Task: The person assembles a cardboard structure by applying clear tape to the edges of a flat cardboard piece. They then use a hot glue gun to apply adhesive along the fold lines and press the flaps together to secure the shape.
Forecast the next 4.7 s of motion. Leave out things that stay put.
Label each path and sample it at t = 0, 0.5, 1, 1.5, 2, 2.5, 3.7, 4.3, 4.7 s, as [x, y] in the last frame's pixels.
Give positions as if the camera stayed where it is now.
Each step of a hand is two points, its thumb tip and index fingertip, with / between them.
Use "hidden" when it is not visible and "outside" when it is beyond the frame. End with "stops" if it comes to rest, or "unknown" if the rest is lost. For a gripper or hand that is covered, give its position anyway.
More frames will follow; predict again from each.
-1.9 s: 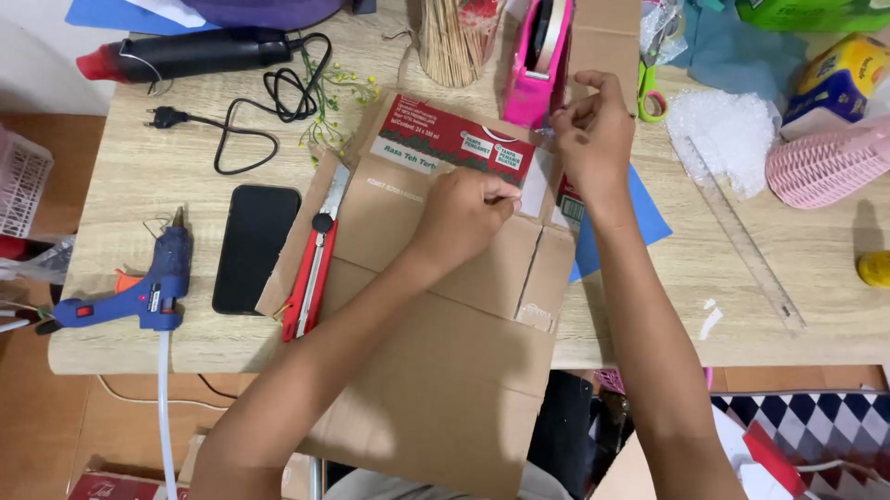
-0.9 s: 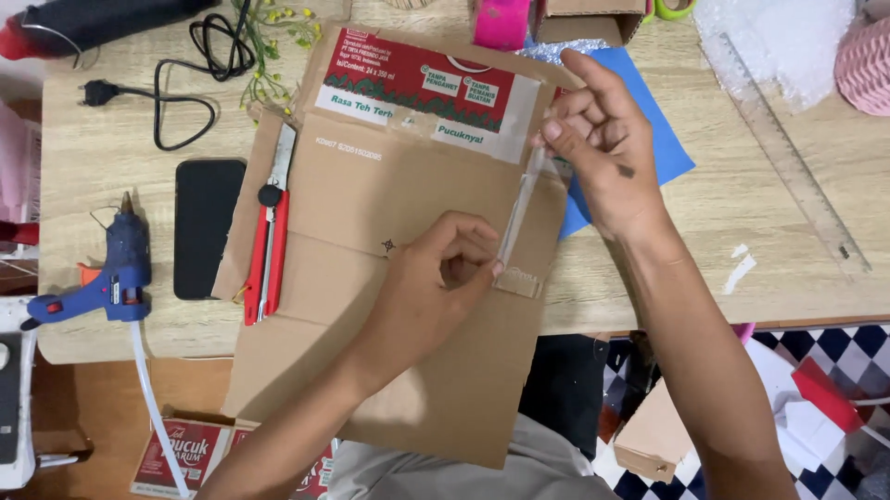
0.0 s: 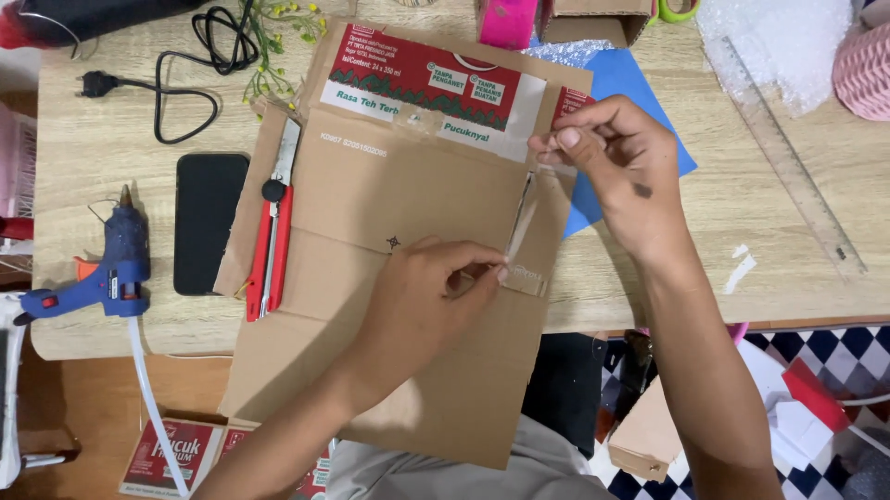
strip of clear tape: [524, 206] [530, 205] [528, 208] [530, 202] [542, 192] [543, 243] [529, 202] [526, 211] [531, 210]
left hand: [498, 274]/[507, 266] [494, 271]/[503, 269] [489, 276]/[497, 278] [500, 271]/[490, 212] [500, 251]/[513, 250] [504, 287]/[512, 282] [494, 271]/[493, 279] [500, 273]/[501, 276] [507, 275]/[506, 280]
right hand: [561, 131]/[561, 131] [568, 137]/[560, 106] [562, 145]/[557, 118] [574, 121]/[568, 120] [591, 122]/[591, 126] [593, 181]/[587, 205] [546, 144]/[550, 144] [551, 153]/[550, 159] [556, 149]/[557, 155]

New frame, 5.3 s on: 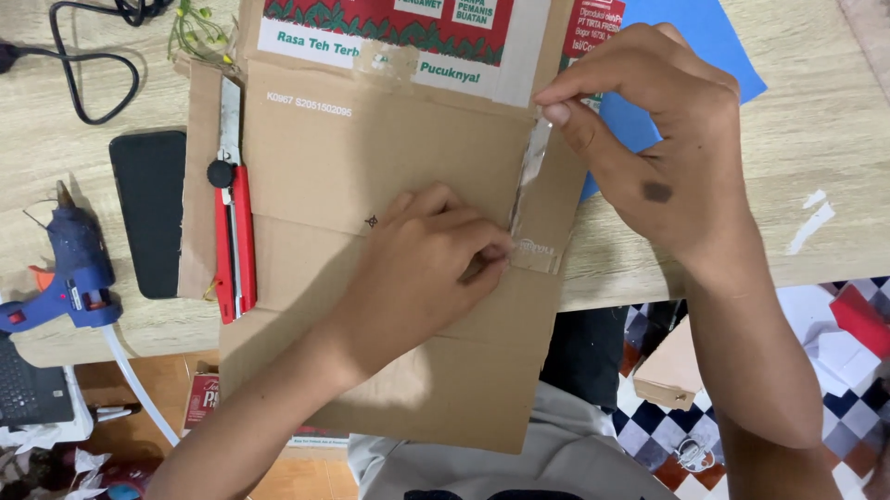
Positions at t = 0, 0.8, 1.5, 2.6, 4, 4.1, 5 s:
left hand: [498, 261]/[493, 263] [501, 251]/[501, 246] [499, 255]/[482, 204] [494, 240]/[511, 198] [490, 241]/[501, 207] [485, 237]/[500, 205] [479, 249]/[507, 216]
right hand: [548, 94]/[545, 99] [548, 84]/[545, 91] [545, 82]/[544, 86] [534, 77]/[534, 70] [543, 54]/outside [537, 50]/[546, 6] [566, 50]/[558, 8]

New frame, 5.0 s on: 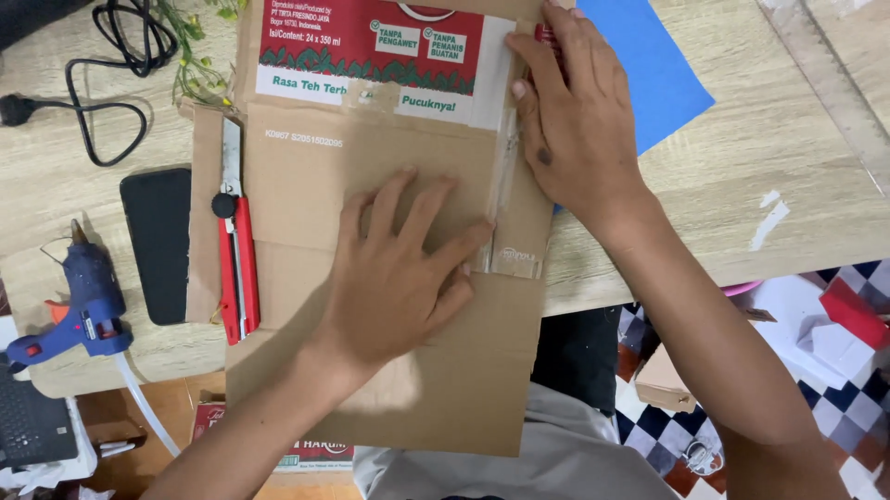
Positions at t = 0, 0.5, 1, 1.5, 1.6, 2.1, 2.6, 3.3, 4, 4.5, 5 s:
strip of clear tape: hidden hidden hidden hidden hidden hidden outside outside [456, 81] [496, 220] [531, 249]
left hand: [459, 261]/[482, 230] [480, 168]/[496, 103] [480, 165]/[502, 107] [481, 177]/[506, 122] [479, 177]/[497, 140] outside [464, 11]/[477, 43] [432, 42]/[429, 83] [366, 126]/[386, 179] [428, 260]/[415, 310] [480, 289]/[494, 278]
right hand: [525, 80]/[516, 44] [550, 113]/[532, 84] [534, 170]/[509, 143] [533, 177]/[512, 142] [532, 166]/[522, 146] outside outside outside [507, 11]/outside [522, 207]/[514, 193] [593, 224]/[597, 231]

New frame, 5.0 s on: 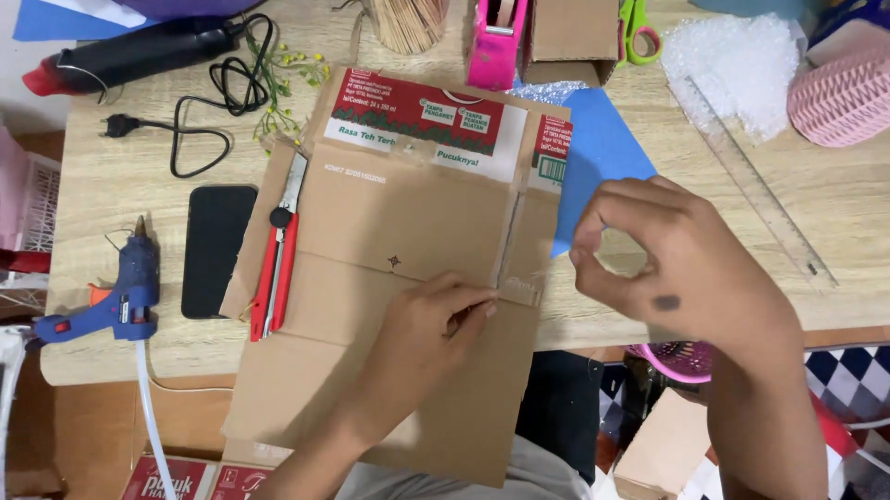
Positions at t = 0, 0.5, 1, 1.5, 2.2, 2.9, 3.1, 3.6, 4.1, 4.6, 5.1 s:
strip of clear tape: [535, 274] [540, 255] [519, 231] [517, 231] [517, 231] [518, 226] [518, 224] [517, 227] [519, 227] [522, 211] [520, 221]
left hand: [490, 307]/[501, 300] [514, 304]/[510, 267] [509, 287]/[521, 273] [506, 289]/[519, 272] [503, 302]/[515, 282] [534, 305]/[514, 250] [534, 302]/[512, 245] [542, 339]/[507, 261] [557, 270]/[520, 195] [567, 274]/[514, 202] [547, 317]/[507, 245]
right hand: [584, 255]/[588, 258] [577, 207]/[581, 212] [540, 189]/[534, 188] [535, 189]/[531, 191] [532, 187]/[534, 191] [536, 184]/[540, 188] [537, 185]/[538, 189] [534, 182]/[533, 186] [533, 185]/[533, 186] [532, 179]/[540, 173] [529, 186]/[531, 164]

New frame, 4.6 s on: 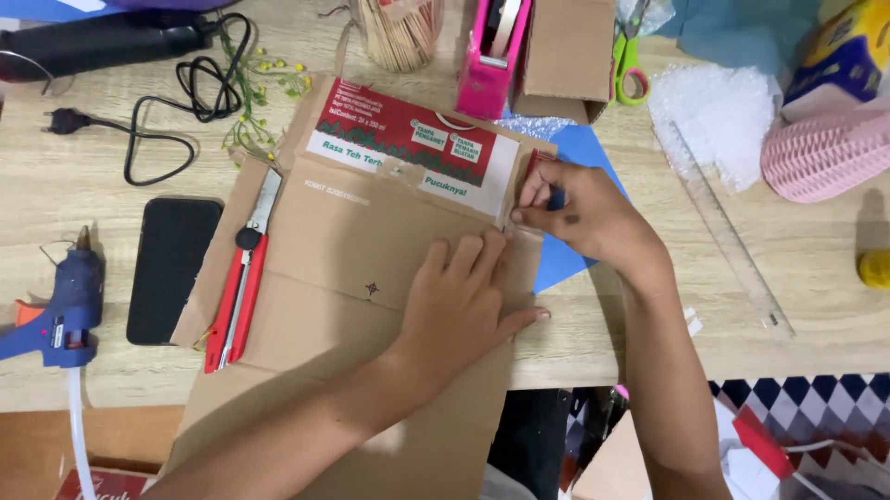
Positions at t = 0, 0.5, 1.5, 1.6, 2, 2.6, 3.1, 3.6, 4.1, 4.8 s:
cardboard piece with red printed label: [412, 208] [410, 211] [450, 379] [458, 410] [432, 490] [391, 346] [384, 328] [375, 319] stops
left hand: [547, 318]/[497, 241] [525, 364]/[488, 284] outside outside outside [424, 272]/[450, 214] [478, 297]/[454, 224] [493, 337]/[460, 220] [493, 337]/[455, 218] [483, 355]/[459, 232]
right hand: [516, 216]/[525, 212] [514, 223]/[516, 200] [586, 429]/[600, 406] [579, 455]/[594, 441] outside [451, 350]/[474, 294] [406, 398]/[457, 334] [483, 354]/[485, 297] [455, 246]/[462, 203] [499, 385]/[483, 342]

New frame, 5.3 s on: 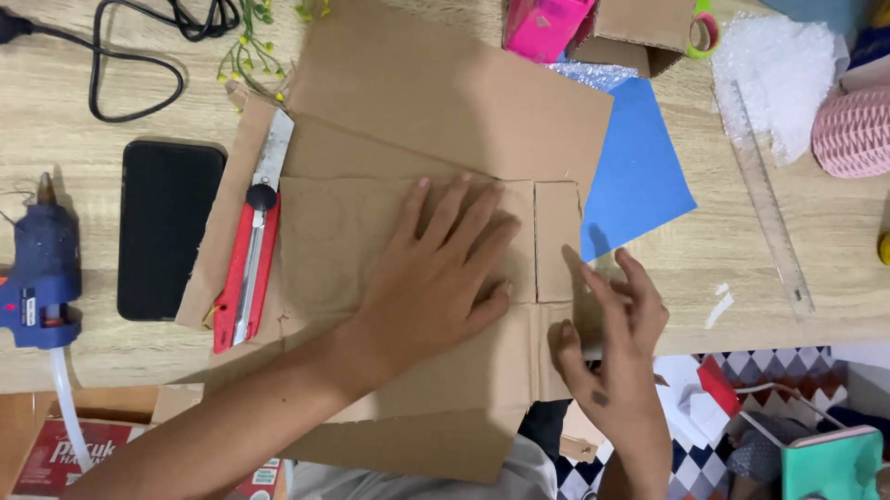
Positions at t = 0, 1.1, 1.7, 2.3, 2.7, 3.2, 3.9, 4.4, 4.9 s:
cardboard piece with red printed label: [428, 297] [429, 287] [440, 266] [446, 278] [447, 283] [449, 283] [404, 304] [418, 302] [419, 305]
blue hot glue gun: [39, 281] [39, 281] [41, 274] [4, 375] [174, 390] outside [457, 369] [427, 336] [442, 356]
left hand: [504, 284]/[507, 228] [499, 264]/[517, 189] outside [40, 398]/outside [235, 404]/[199, 361] outside [451, 392]/[426, 386] [465, 348]/[431, 339] [477, 364]/[439, 358]
right hand: [569, 328]/[583, 273] [543, 205]/[536, 195] [535, 164]/[526, 154] [543, 168]/[529, 152] [567, 283]/[547, 162] [562, 274]/[540, 155] [522, 321]/[545, 221] [521, 328]/[546, 227] [519, 329]/[547, 230]

